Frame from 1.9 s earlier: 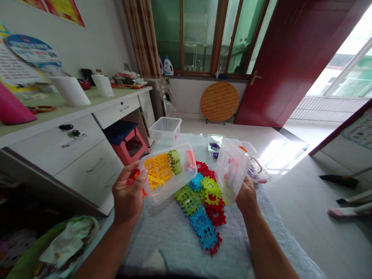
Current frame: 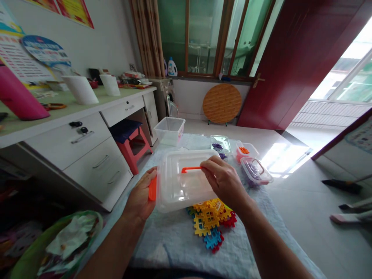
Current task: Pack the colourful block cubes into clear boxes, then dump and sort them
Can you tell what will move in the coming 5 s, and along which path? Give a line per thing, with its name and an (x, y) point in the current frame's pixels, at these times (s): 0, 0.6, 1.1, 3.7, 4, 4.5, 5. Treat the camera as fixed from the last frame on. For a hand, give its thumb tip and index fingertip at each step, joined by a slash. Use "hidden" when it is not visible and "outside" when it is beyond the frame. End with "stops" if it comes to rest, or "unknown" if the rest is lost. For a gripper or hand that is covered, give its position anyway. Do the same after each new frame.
clear box with orange latches: (185, 186) (188, 186) (192, 187) hidden (195, 134) stops
clear lid with orange handle: (189, 178) (190, 179) (192, 181) hidden (196, 126) stops
clear clamshell container: (220, 146) (220, 146) (220, 146) (220, 146) (220, 146) (218, 146) (221, 161)
bunch of dark violet blocks: (218, 149) (218, 149) (218, 149) (218, 149) (218, 149) (220, 152) (231, 163)
left hand: (158, 172)/(157, 169) (165, 175)/(162, 166) (166, 180)/(164, 174) unknown
right hand: (205, 169)/(200, 173) (211, 168)/(208, 163) (219, 180)/(213, 166) (228, 184)/(224, 181) (228, 184)/(224, 181) (229, 181)/(225, 179) (234, 176)/(235, 179)

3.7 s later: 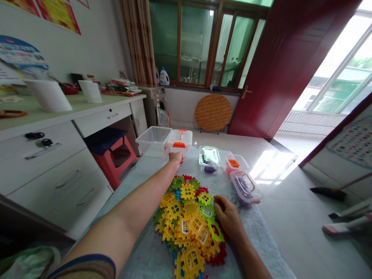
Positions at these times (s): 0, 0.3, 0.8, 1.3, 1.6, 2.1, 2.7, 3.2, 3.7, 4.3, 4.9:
clear clamshell container: (209, 158) (209, 158) (205, 160) (206, 181) (204, 173) (208, 174) (203, 179) (206, 176) (205, 178) (206, 179) (210, 179)
bunch of dark violet blocks: (209, 167) (209, 167) (205, 170) (209, 186) (218, 179) (191, 203) stops
right hand: (216, 204)/(212, 201) (216, 205)/(212, 200) (217, 201)/(213, 198) (221, 199)/(223, 200) (217, 201)/(220, 207) (220, 202)/(220, 207) (219, 201)/(222, 205) (216, 202)/(217, 204) (209, 202)/(213, 204) (206, 205)/(209, 212) (203, 208)/(205, 212)

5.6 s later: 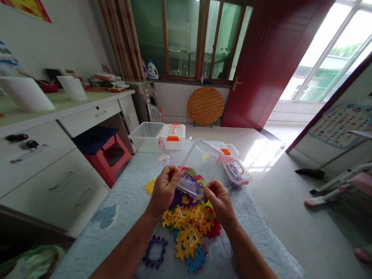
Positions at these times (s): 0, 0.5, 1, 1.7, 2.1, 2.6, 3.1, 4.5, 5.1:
clear clamshell container: (198, 167) (200, 148) (196, 142) (194, 140) stops
small clear box with pink latches: (236, 174) (236, 174) (236, 174) (236, 174) (236, 174) (236, 174) (235, 175) (182, 195) (184, 194)
small clear lid with handle: (237, 170) (237, 170) (237, 170) (237, 170) (237, 170) (237, 170) (236, 169) (182, 190) (184, 189)
bunch of purple blocks: (235, 174) (235, 174) (235, 174) (235, 174) (235, 174) (235, 175) (234, 175) (182, 195) (183, 196)
left hand: (180, 172)/(179, 174) (170, 172)/(170, 168) (157, 181)/(156, 179) (156, 181)/(156, 179) (157, 181)/(156, 180) (161, 200)/(161, 185) (154, 239)/(157, 212) (162, 185)/(166, 181) (164, 188)/(170, 177)
right hand: (204, 190)/(207, 194) (209, 164)/(212, 165) (205, 146)/(206, 146) (199, 144)/(203, 144) (200, 142)/(202, 142) (215, 161)/(215, 158) (238, 165)/(239, 164) (199, 182)/(193, 178) (204, 181)/(197, 178)

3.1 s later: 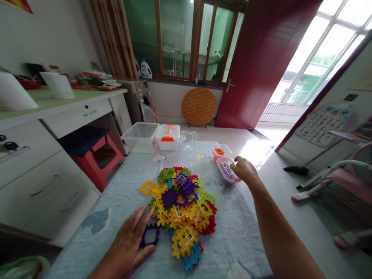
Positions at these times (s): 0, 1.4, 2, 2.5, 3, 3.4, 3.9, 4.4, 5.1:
small clear box with pink latches: (228, 174) (178, 195) (180, 194) (179, 196) (165, 205) (163, 195) (153, 187) (165, 197) (169, 202)
small clear lid with handle: (229, 168) (178, 190) (180, 189) (180, 191) (182, 194) (197, 181) (197, 181) (187, 187) (177, 197)
bunch of purple blocks: (228, 174) (178, 193) (179, 194) (178, 195) (165, 202) (164, 199) (171, 189) stops
left hand: (149, 240)/(152, 213) (157, 185)/(161, 182) (160, 188)/(165, 177) (172, 211)/(162, 176) (170, 205)/(162, 174) (170, 182)/(162, 171) (160, 175)/(151, 160) (162, 212)/(155, 170) (170, 220)/(163, 175)
right hand: (231, 164)/(232, 163) (194, 181)/(189, 177) (199, 180)/(192, 177) (198, 180)/(194, 174) (192, 185)/(190, 190) (201, 178)/(201, 186) (201, 179)/(199, 184) (199, 186)/(193, 183) (191, 195)/(184, 192)

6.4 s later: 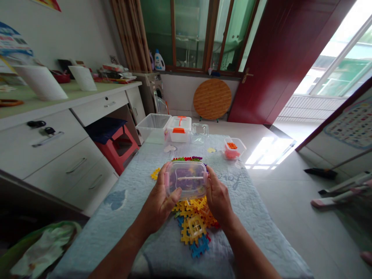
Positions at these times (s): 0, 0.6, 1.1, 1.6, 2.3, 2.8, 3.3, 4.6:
small clear box with pink latches: (187, 183) (193, 180) (196, 167) (221, 127) (215, 130) (215, 136) stops
small clear lid with handle: (187, 178) (194, 175) (196, 163) (221, 123) (215, 126) (215, 131) stops
small clear open tub: (234, 148) (234, 148) (234, 148) (234, 148) (234, 148) (234, 148) (234, 148) (202, 159)
bunch of orange blocks: (232, 146) (232, 146) (232, 146) (232, 146) (232, 146) (232, 146) (232, 146) (204, 160)
left hand: (179, 188)/(169, 163) (180, 181)/(173, 158) (182, 170)/(174, 151) (153, 167)/(152, 163) (155, 169)/(153, 164) (155, 170)/(154, 164) (156, 170)/(155, 164) (158, 169)/(159, 163)
right hand: (206, 181)/(204, 166) (212, 177)/(211, 174) (213, 168)/(215, 164) (222, 129)/(225, 131) (216, 129)/(217, 131) (215, 135)/(217, 135) (219, 138)/(217, 138) (203, 174)/(203, 177)

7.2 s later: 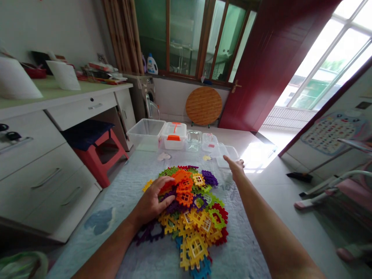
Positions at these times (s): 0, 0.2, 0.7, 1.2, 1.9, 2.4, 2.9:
bunch of purple blocks: (172, 203) (172, 203) (172, 203) (172, 203) (176, 193) (178, 191) (174, 203)
bunch of orange blocks: (182, 187) (183, 186) (181, 186) (181, 185) (184, 180) (203, 178) (162, 182)
left hand: (173, 196)/(175, 181) (173, 195)/(175, 182) (160, 181)/(160, 175) (166, 187)/(164, 176) (183, 204)/(181, 175) (169, 191)/(173, 181) (180, 244)/(175, 208)
right hand: (224, 155)/(237, 155) (218, 158)/(241, 154) (222, 155)/(237, 149) (215, 162)/(221, 153) (184, 201)/(184, 175) (205, 184)/(201, 173) (179, 213)/(177, 183)

